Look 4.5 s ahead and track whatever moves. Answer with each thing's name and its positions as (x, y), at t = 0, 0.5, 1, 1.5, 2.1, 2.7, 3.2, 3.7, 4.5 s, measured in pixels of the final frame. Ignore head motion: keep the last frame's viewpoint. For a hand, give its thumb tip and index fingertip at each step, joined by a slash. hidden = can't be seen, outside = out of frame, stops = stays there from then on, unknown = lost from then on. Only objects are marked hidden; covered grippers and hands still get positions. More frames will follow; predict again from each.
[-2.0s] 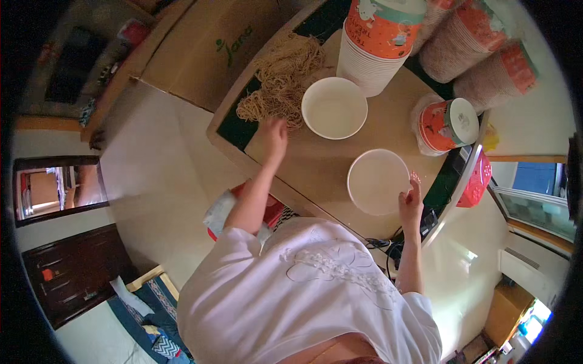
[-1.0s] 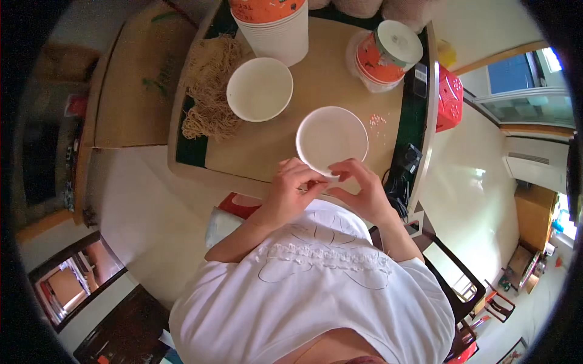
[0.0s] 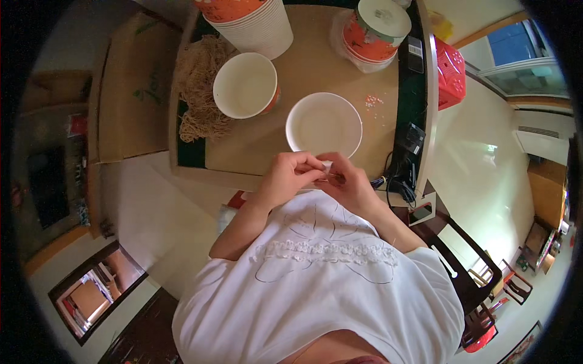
orange paper tub with white interior: (324, 128) (324, 128) (324, 128) (324, 128) (324, 128) (324, 128) (324, 128) (318, 133) (305, 154)
piece of jute twine: (325, 173) (327, 168) (334, 160) (337, 159) (339, 157) (338, 161) (336, 161) (377, 129) (312, 144)
left hand: (320, 173)/(323, 168) (319, 168)/(321, 168) (318, 152)/(325, 157) (330, 150)/(333, 165) (330, 155)/(330, 160) (335, 163)/(334, 166) (332, 161)/(328, 161) (329, 172)/(328, 159) (307, 171)/(306, 150)
right hand: (318, 183)/(321, 158) (334, 170)/(333, 168) (341, 164)/(341, 161) (341, 164)/(342, 160) (347, 159)/(346, 157) (343, 164)/(341, 160) (343, 164)/(341, 161) (375, 131)/(374, 130) (319, 150)/(321, 146)

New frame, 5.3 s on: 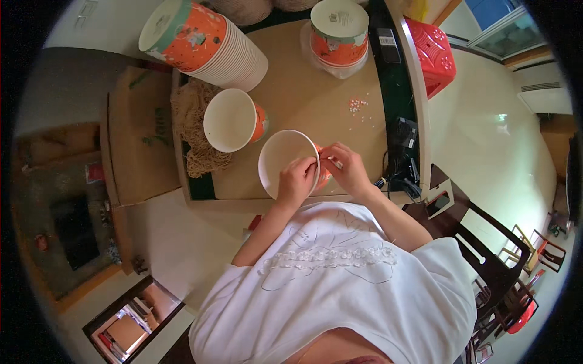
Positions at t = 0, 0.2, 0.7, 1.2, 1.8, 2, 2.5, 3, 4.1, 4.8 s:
orange paper tub with white interior: (293, 164) (299, 170) (315, 166) (309, 164) (304, 156) (304, 150) stops
piece of jute twine: (321, 159) (330, 160) (328, 156) (329, 149) (329, 149) (329, 153) (331, 152) (329, 149) stops
left hand: (311, 163)/(313, 159) (318, 158)/(321, 155) (331, 153)/(333, 156) (332, 161)/(331, 154) (332, 155)/(328, 153) (332, 157)/(328, 155) (328, 149)/(330, 155) (325, 147)/(326, 148) (324, 152)/(324, 152) (322, 151)/(321, 147)
right hand: (324, 163)/(323, 158) (334, 166)/(335, 154) (335, 171)/(330, 170) (334, 148)/(333, 147) (334, 150)/(332, 148) (335, 153)/(332, 150) (334, 152)/(335, 148) (332, 154)/(328, 146) (330, 153)/(329, 151) (331, 154)/(331, 152)

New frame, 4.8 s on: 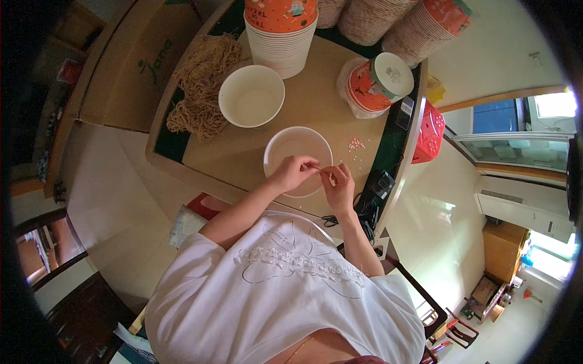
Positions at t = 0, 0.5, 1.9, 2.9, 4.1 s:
orange paper tub with white interior: (298, 160) (293, 159) (288, 159) (314, 155) (303, 177)
piece of jute twine: (320, 169) (315, 171) (316, 176) (279, 183) (305, 166)
left hand: (314, 168)/(314, 164) (311, 171)/(308, 170) (315, 183)/(310, 183) (262, 180)/(261, 179) (288, 172)/(290, 162)
right hand: (324, 174)/(325, 172) (320, 175)/(322, 171) (318, 180)/(320, 176) (338, 170)/(349, 146) (308, 197)/(307, 194)

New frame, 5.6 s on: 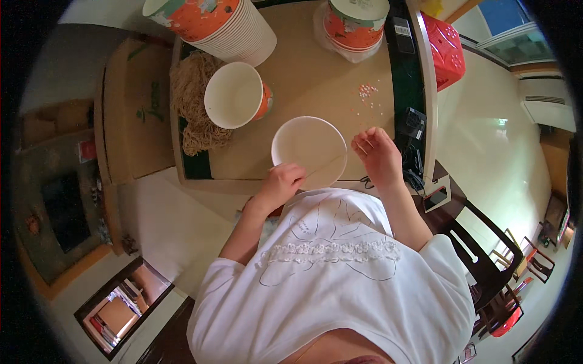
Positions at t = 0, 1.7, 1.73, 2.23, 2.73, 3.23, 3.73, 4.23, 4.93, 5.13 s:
orange paper tub with white interior: (310, 153) (310, 153) (310, 153) (310, 153) (310, 153) (310, 153) (296, 156) (305, 153) stops
piece of jute twine: (326, 165) (338, 174) (337, 173) (338, 170) (338, 167) (337, 166) (322, 154) (313, 157) (330, 150) (327, 152)
left hand: (302, 180)/(301, 178) (333, 167)/(332, 180) (331, 165)/(332, 179) (334, 166)/(333, 174) (334, 164)/(333, 175) (335, 168)/(332, 169) (317, 159)/(313, 151) (303, 159)/(301, 148) (317, 160)/(317, 153) (317, 160)/(317, 153)
right hand: (379, 127)/(370, 131) (342, 178)/(342, 174) (343, 178)/(343, 173) (342, 173)/(341, 171) (343, 171)/(342, 168) (342, 169)/(341, 168) (337, 172)/(338, 167) (327, 181)/(327, 176) (334, 154)/(335, 150) (333, 153)/(333, 148)

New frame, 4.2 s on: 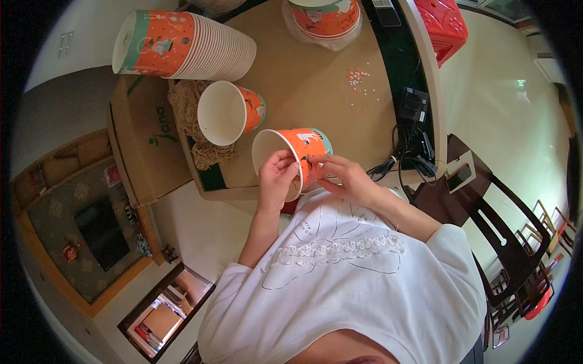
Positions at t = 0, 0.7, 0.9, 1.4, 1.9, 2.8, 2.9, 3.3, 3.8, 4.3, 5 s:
piece of jute twine: (306, 160) (320, 151) (317, 154) (319, 151) (321, 151) (311, 154) (311, 156) (311, 157) (312, 155) (322, 152) (319, 148)
left hand: (296, 164)/(295, 153) (310, 163)/(310, 155) (310, 163)/(310, 155) (312, 163)/(311, 154) (313, 164)/(313, 156) (315, 162)/(296, 145) (315, 162)/(296, 145) (312, 163)/(294, 143) (312, 165)/(303, 144) (319, 160)/(318, 147) (316, 145)/(314, 143)
right hand: (323, 183)/(322, 178) (326, 156)/(325, 151) (324, 155)/(324, 149) (325, 153)/(324, 147) (328, 156)/(328, 150) (323, 155)/(322, 150) (321, 156)/(320, 150) (323, 158)/(322, 153) (320, 154)/(320, 149) (329, 154)/(328, 148) (324, 147)/(323, 140)

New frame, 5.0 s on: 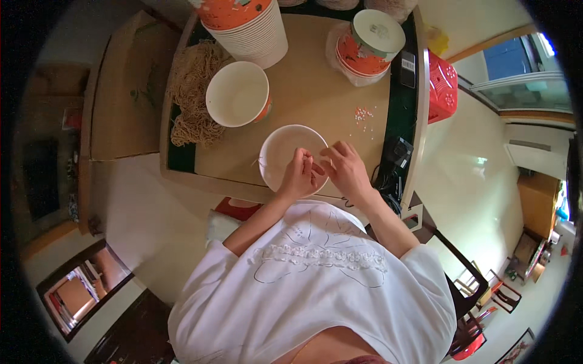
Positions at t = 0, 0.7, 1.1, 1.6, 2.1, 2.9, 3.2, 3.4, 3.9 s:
orange paper tub with white interior: (293, 161) (283, 159) (284, 160) (282, 163) stops
piece of jute twine: (317, 162) (316, 164) (314, 160) (311, 160) (311, 159) (308, 160) (307, 160) (307, 159) (303, 162)
left hand: (313, 159)/(311, 157) (319, 171)/(318, 169) (315, 164)/(314, 163) (309, 155)/(310, 162) (308, 163)/(309, 161) (306, 161)/(310, 165) (301, 158)/(302, 161) stops
right hand: (325, 163)/(327, 156) (321, 156)/(323, 154) (321, 160)/(320, 159) (317, 163)/(315, 160) (319, 163)/(315, 158) (312, 163)/(312, 161) stops

